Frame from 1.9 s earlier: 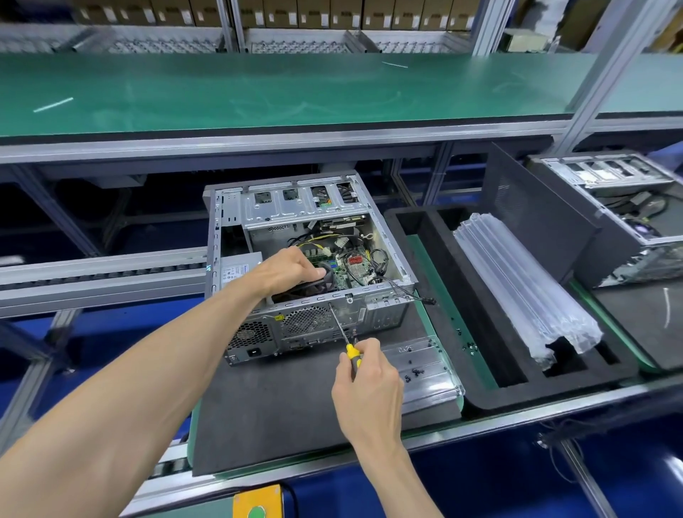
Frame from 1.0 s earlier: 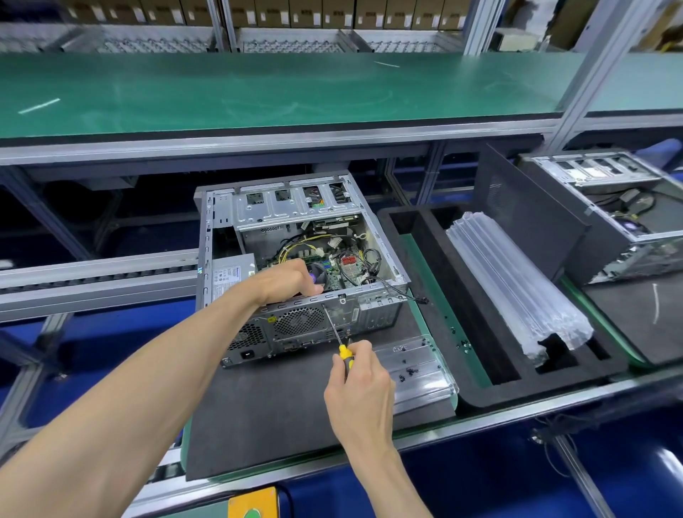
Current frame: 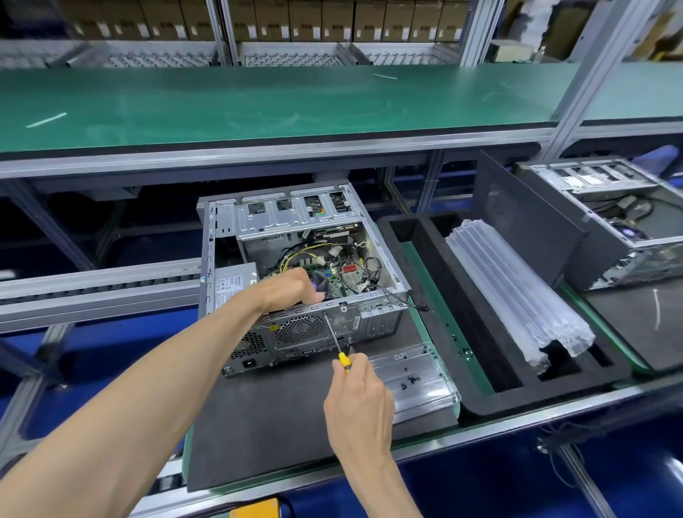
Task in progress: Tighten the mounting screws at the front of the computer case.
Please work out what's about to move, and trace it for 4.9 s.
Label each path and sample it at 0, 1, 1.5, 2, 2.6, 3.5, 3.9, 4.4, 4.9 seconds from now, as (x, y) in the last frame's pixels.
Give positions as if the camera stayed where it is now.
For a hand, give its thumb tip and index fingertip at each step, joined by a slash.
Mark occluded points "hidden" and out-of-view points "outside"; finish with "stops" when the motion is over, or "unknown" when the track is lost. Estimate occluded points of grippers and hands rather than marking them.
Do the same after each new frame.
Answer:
yellow-handled screwdriver: (343, 358) (337, 347) (342, 350) (341, 348) (343, 354) (357, 351) stops
left hand: (315, 299)/(296, 290) (329, 298)/(298, 294) (328, 298)/(298, 292) (328, 298)/(299, 293) (338, 305)/(301, 302) (327, 335)/(302, 308) stops
right hand: (330, 371)/(339, 376) (332, 368)/(341, 384) (339, 352)/(346, 365) (340, 352)/(336, 376) (336, 359)/(348, 360) (351, 351)/(365, 360) (357, 347)/(366, 363) (354, 353)/(367, 358) (356, 353)/(371, 360)

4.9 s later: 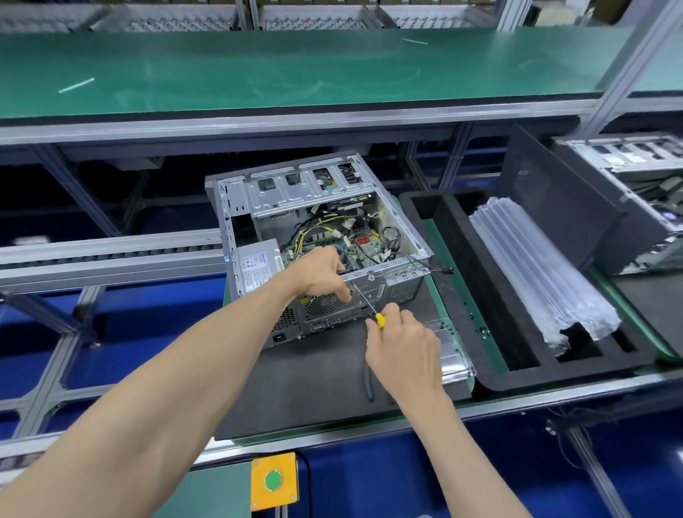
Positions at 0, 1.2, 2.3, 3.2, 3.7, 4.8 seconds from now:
yellow-handled screwdriver: (379, 318) (378, 324) (380, 324) (379, 327) (379, 325) (360, 329)
left hand: (346, 302)/(324, 276) (348, 300)/(325, 274) (346, 301)/(325, 274) (345, 301)/(326, 274) (344, 301)/(326, 273) (311, 294)/(356, 293)
right hand: (376, 321)/(391, 329) (376, 313)/(375, 333) (377, 308)/(375, 326) (375, 311)/(372, 329) (375, 313)/(371, 327) (339, 333)/(350, 344)

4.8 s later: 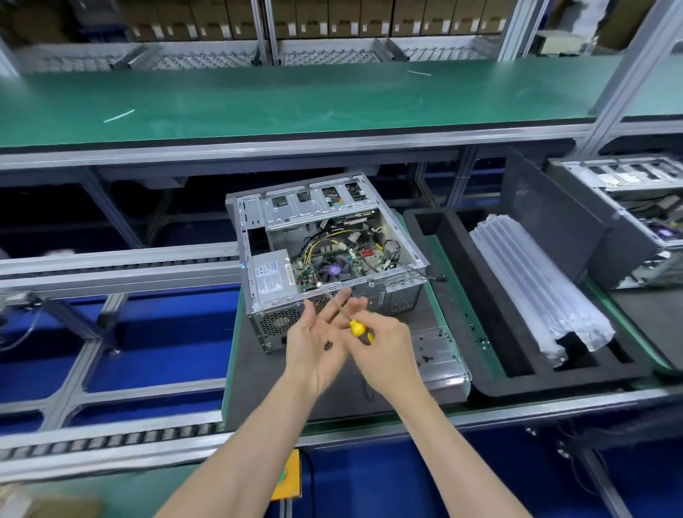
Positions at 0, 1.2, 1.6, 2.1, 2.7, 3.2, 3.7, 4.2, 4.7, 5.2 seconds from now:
yellow-handled screwdriver: (356, 327) (336, 343) (332, 352) (346, 343) (355, 358) (350, 359) (337, 350) (329, 344) (326, 339) (326, 337)
small black screws: (328, 345) (302, 353) (296, 357) (309, 354) hidden hidden hidden hidden hidden hidden
left hand: (315, 297)/(355, 296) (311, 310)/(323, 303) (305, 311)/(315, 305) (324, 308)/(336, 312) (319, 274)/(317, 282) (310, 286)/(313, 294) (309, 284)/(316, 289) (309, 307)/(313, 297) (308, 303)/(319, 283) (313, 309)/(318, 284)
right hand: (338, 330)/(347, 339) (336, 345)/(329, 358) (331, 354)/(326, 369) (339, 342)/(339, 349) (350, 356)/(349, 360) (345, 356)/(343, 360) (332, 348)/(331, 352) (322, 342)/(326, 344) (330, 336)/(331, 359) (325, 335)/(330, 352)

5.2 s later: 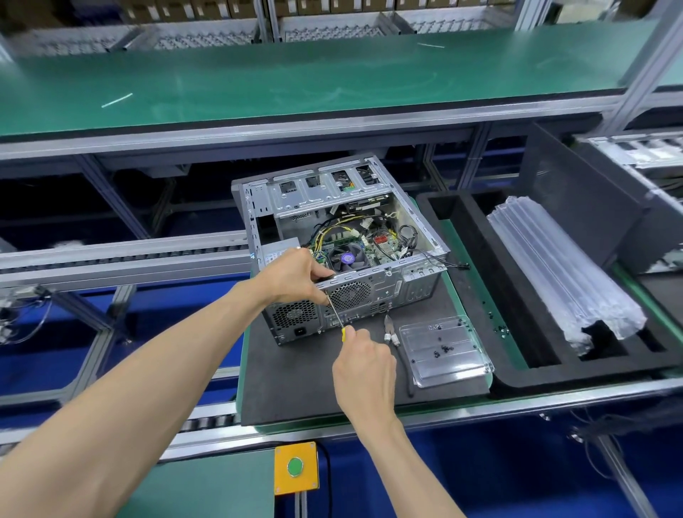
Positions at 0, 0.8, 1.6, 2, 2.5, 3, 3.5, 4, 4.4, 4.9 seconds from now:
right hand: (343, 328)/(348, 346) (338, 337)/(348, 351) (334, 340)/(343, 337) (336, 342)/(346, 336) (338, 333)/(349, 333) (336, 336)/(347, 337) (336, 330)/(343, 336) (341, 327)/(345, 337) (339, 335)/(349, 335) (338, 324)/(346, 332)

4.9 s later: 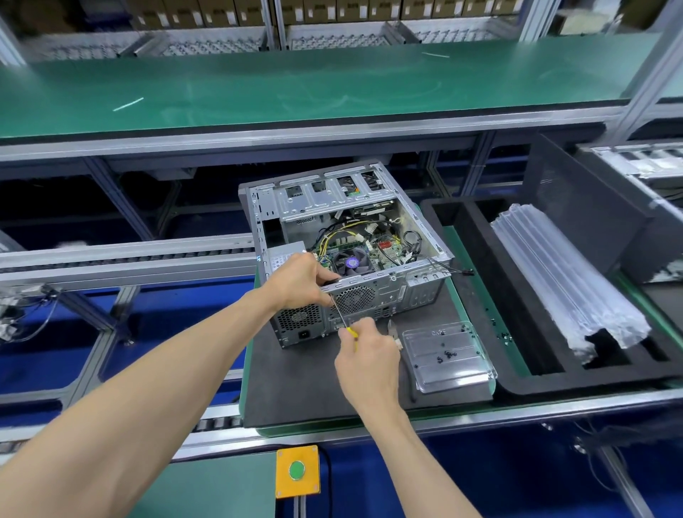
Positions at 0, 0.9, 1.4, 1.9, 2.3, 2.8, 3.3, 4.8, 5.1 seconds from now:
yellow-handled screwdriver: (350, 331) (352, 331) (349, 332) (351, 338) (350, 336) (350, 340) (349, 337) (369, 353) (387, 337)
left hand: (331, 302)/(334, 276) (331, 302)/(334, 276) (330, 301)/(334, 276) (329, 301)/(335, 276) (330, 302)/(334, 277) (330, 302)/(335, 277) (330, 300)/(336, 276) (322, 313)/(361, 312) (359, 340)/(371, 333)
right hand: (343, 328)/(350, 335) (345, 326)/(350, 335) (355, 322)/(350, 338) (351, 324)/(347, 336) (349, 325)/(345, 338) (346, 326)/(341, 337) (354, 324)/(343, 339) (349, 353)/(364, 369) (363, 334)/(355, 342)

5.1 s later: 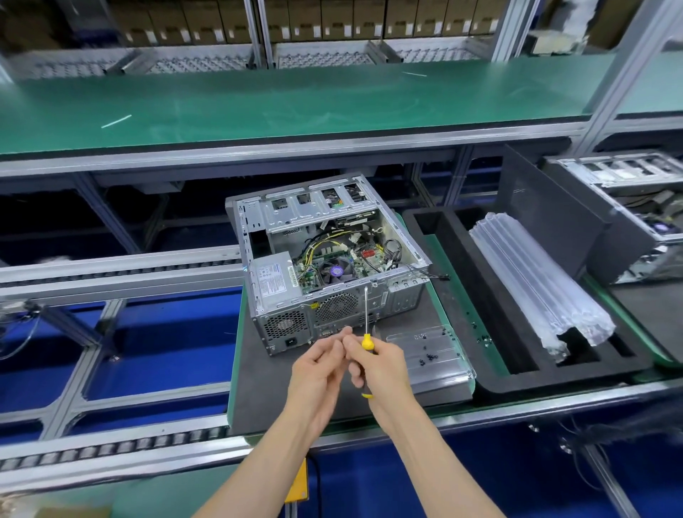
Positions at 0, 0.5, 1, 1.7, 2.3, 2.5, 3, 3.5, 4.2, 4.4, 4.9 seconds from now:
yellow-handled screwdriver: (367, 341) (346, 365) (343, 378) (335, 364) (334, 363) stops
left hand: (341, 344)/(353, 337) (316, 330)/(322, 324) (315, 341)/(326, 341) (321, 331)/(329, 330) (322, 334)/(327, 330) (322, 334)/(328, 328) (324, 333)/(329, 329) (327, 331)/(333, 334) (328, 340)/(334, 338) (317, 335)/(321, 341) (344, 247)/(323, 264)
right hand: (345, 339)/(338, 346) (340, 367)/(336, 382) (337, 374)/(335, 379) (332, 364)/(336, 367) (330, 361)/(335, 365) (340, 355)/(334, 369) (341, 356)/(328, 375) (338, 351)/(330, 379) (331, 355)/(339, 362) (336, 352)/(332, 366) (328, 368)/(336, 369)

